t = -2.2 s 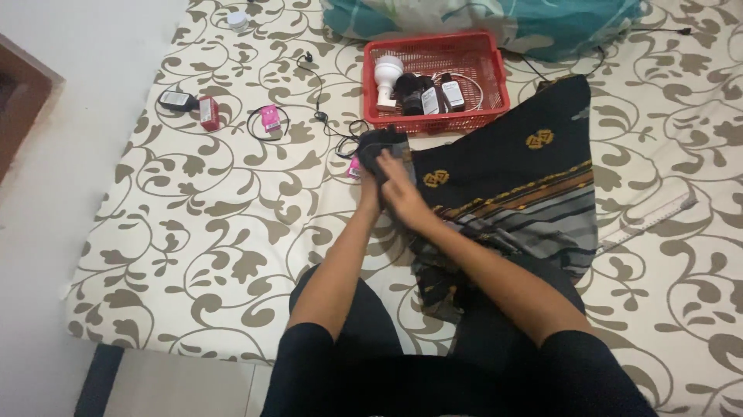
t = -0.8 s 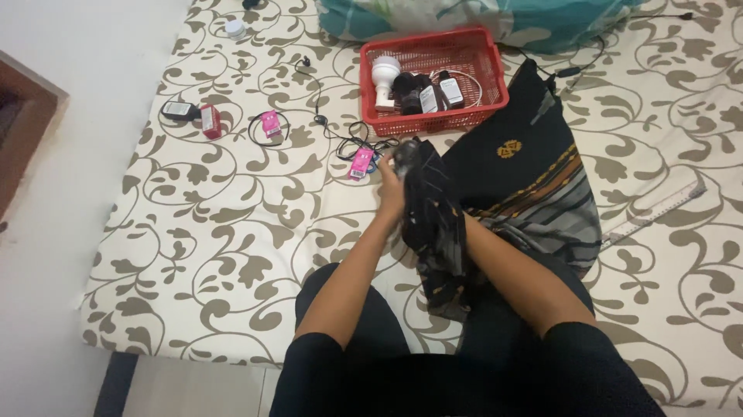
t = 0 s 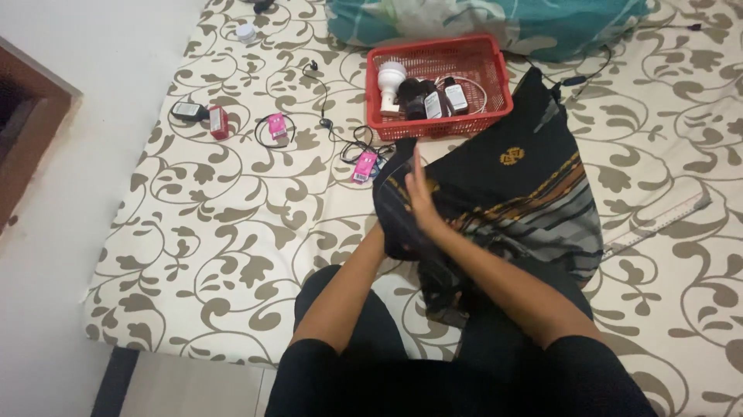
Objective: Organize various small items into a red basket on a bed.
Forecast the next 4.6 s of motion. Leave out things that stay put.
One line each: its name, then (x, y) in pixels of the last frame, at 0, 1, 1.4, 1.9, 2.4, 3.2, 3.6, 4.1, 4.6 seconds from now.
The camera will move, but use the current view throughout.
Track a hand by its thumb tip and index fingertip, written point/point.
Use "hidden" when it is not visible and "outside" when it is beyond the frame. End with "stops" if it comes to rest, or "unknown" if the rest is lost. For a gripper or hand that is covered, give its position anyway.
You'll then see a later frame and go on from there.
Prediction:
black patterned cloth: (505, 199) (514, 208) (513, 207) (509, 211) (505, 210) (509, 215) (522, 206) (504, 213) (502, 212)
black and blue toiletry tube: hidden hidden hidden hidden hidden (390, 157) (439, 173) hidden hidden
left hand: (421, 194)/(414, 169) (397, 150)/(392, 134) (429, 168)/(420, 152) (402, 158)/(390, 139) (379, 148)/(377, 142) (411, 169)/(399, 147) (446, 198)/(428, 150) (407, 168)/(422, 164) (401, 167)/(411, 164)
right hand: (408, 175)/(415, 149) (418, 166)/(420, 164) (454, 154)/(441, 150) (417, 166)/(419, 156) (388, 191)/(403, 152) (425, 168)/(421, 179) (445, 161)/(450, 143) (416, 174)/(418, 144) (408, 173)/(406, 144)

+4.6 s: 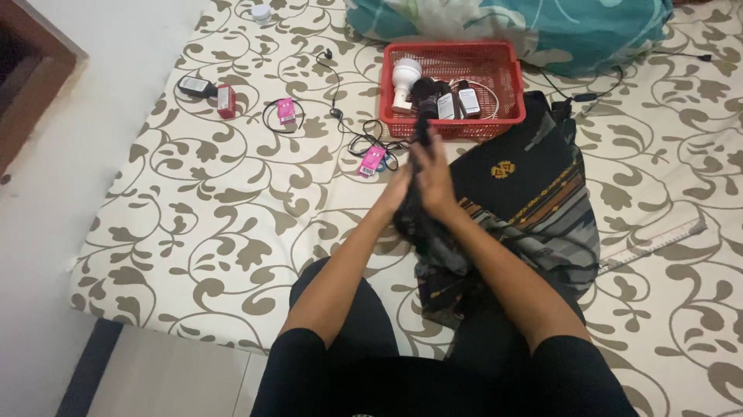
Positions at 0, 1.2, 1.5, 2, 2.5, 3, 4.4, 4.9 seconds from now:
black and blue toiletry tube: hidden (329, 145) (357, 150) (433, 132) (442, 124) (452, 183) (496, 118) (496, 118)
red plastic basket: (453, 89) (453, 89) (453, 89) (453, 89) (453, 89) (466, 127) (464, 122) (467, 113)
left hand: (408, 165)/(417, 162) (317, 140)/(333, 133) (341, 146)/(362, 141) (391, 147)/(409, 141) (395, 152)/(400, 141) (388, 150)/(384, 138) (360, 152)/(363, 151) (381, 180)/(362, 158)
right hand: (416, 170)/(416, 142) (383, 214)/(381, 194) (409, 171)/(407, 155) (435, 159)/(433, 152) (457, 144)/(457, 127) (471, 179)/(465, 172) (457, 168)/(455, 162) (426, 176)/(427, 166)

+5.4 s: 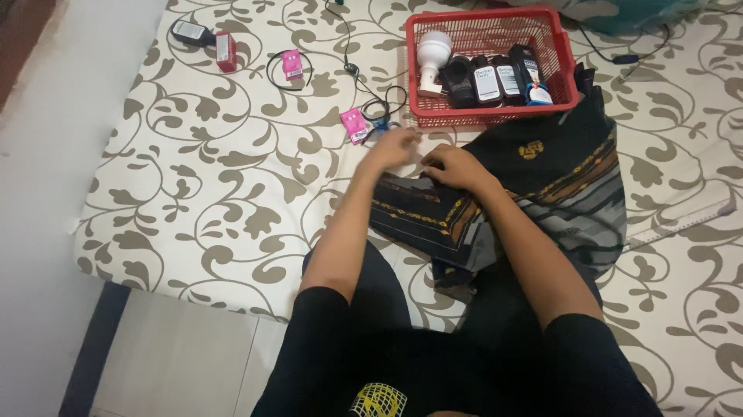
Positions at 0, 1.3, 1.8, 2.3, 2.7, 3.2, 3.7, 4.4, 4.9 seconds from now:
blue-handled scissors: (380, 124) (429, 132) (424, 134) (406, 105) (383, 97) (437, 116) (468, 101) (456, 110) (456, 110)
black wired earphones: (381, 104) (419, 158) (422, 160) (415, 155) (413, 143) (421, 156) (421, 151) (389, 107) (374, 141)
left hand: (414, 144)/(413, 132) (417, 110)/(418, 100) (425, 117)/(418, 104) (393, 103)/(404, 95) (378, 94)/(377, 95) (423, 113)/(425, 116) (432, 157)/(422, 146) (365, 95)/(365, 80) (439, 141)/(441, 130)
right hand: (425, 172)/(423, 164) (454, 117)/(449, 117) (447, 122)/(444, 122) (416, 151)/(417, 143) (429, 139)/(429, 130) (435, 130)/(434, 127) (470, 117)/(479, 119) (452, 123)/(450, 125) (442, 113)/(433, 99)

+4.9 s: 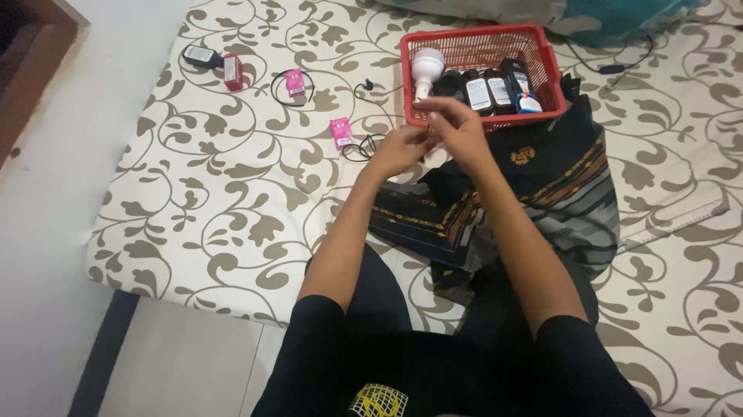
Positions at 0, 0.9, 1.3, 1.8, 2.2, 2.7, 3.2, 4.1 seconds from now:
black wired earphones: (371, 145) (409, 135) (395, 139) (413, 142) (415, 140) (418, 152) (411, 161) (400, 147)
left hand: (434, 143)/(435, 133) (357, 105)/(359, 107) (365, 93)/(369, 89) (408, 109)/(406, 94) (406, 109)/(410, 100) (418, 120)/(420, 103) (386, 109)/(353, 78) (397, 110)/(396, 107)
right hand: (433, 114)/(424, 102) (485, 91)/(500, 81) (462, 101)/(409, 108) (444, 102)/(437, 103) (431, 117)/(432, 108) (421, 123)/(425, 123) (425, 115)/(419, 120) (444, 117)/(438, 113)

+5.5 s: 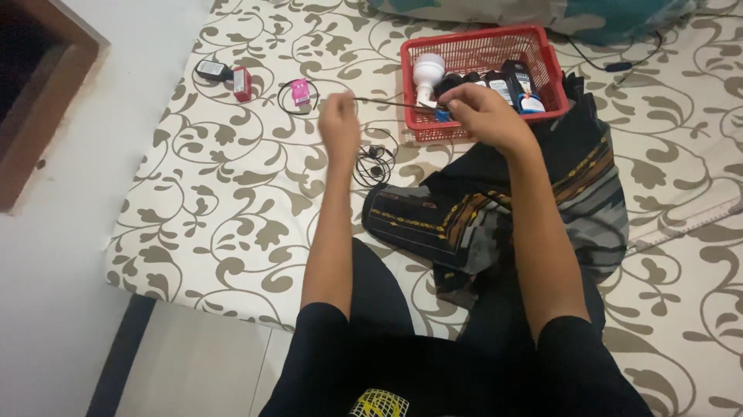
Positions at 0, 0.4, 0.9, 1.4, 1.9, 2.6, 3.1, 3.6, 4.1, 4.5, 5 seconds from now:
black wired earphones: (376, 145) (377, 173) (376, 148) (371, 160) (367, 158) (363, 156) (364, 151) (367, 152) (377, 154) (417, 127) (413, 133)
left hand: (347, 94)/(350, 96) (401, 119)/(403, 123) (341, 99)/(346, 106) (415, 113)/(433, 114) (426, 136)/(419, 139) (419, 133)/(415, 137) (417, 130)/(419, 135) (420, 130)/(417, 147) (426, 135)/(424, 149) (396, 119)/(400, 142) (392, 120)/(396, 142)
right hand: (449, 104)/(443, 102) (402, 151)/(402, 103) (435, 113)/(432, 104) (434, 103)/(425, 108) (421, 120)/(429, 141) (427, 117)/(430, 148) (418, 117)/(423, 139) (414, 121)/(424, 133) (431, 100)/(431, 108) (433, 96)/(417, 110) (418, 109)/(415, 133)

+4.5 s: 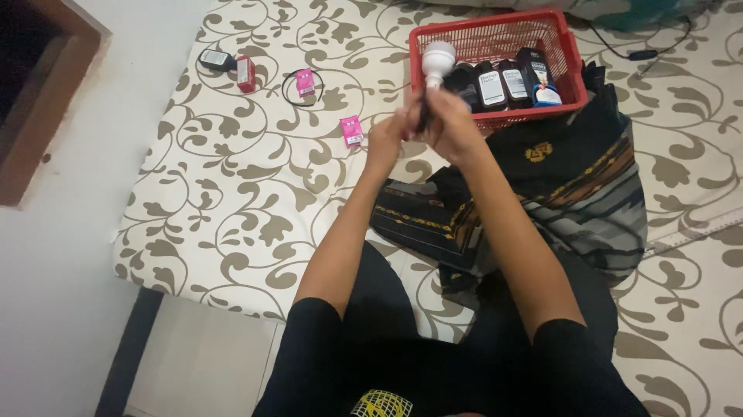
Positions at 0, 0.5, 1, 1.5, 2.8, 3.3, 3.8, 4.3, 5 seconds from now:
red plastic basket: (497, 70) (497, 70) (497, 70) (497, 70) (497, 70) (497, 70) (494, 63) (482, 42) (393, 24)
black wired earphones: (420, 118) (416, 124) (409, 128) (431, 117) (431, 132) (463, 96) (438, 107) (425, 94) (425, 94)
left hand: (398, 110)/(403, 133) (394, 111)/(398, 134) (396, 114)/(407, 121) (423, 137)/(420, 127) (425, 137)/(431, 129) (418, 89)/(419, 81) (423, 103)/(413, 94) (407, 93)/(401, 72) (338, 49)/(332, 56)
right hand: (436, 87)/(419, 102) (420, 101)/(417, 126) (408, 108)/(412, 140) (432, 132)/(432, 111) (436, 123)/(445, 122) (465, 86)/(476, 91) (441, 91)/(448, 83) (554, 43)/(572, 28) (457, 11)/(469, 20)

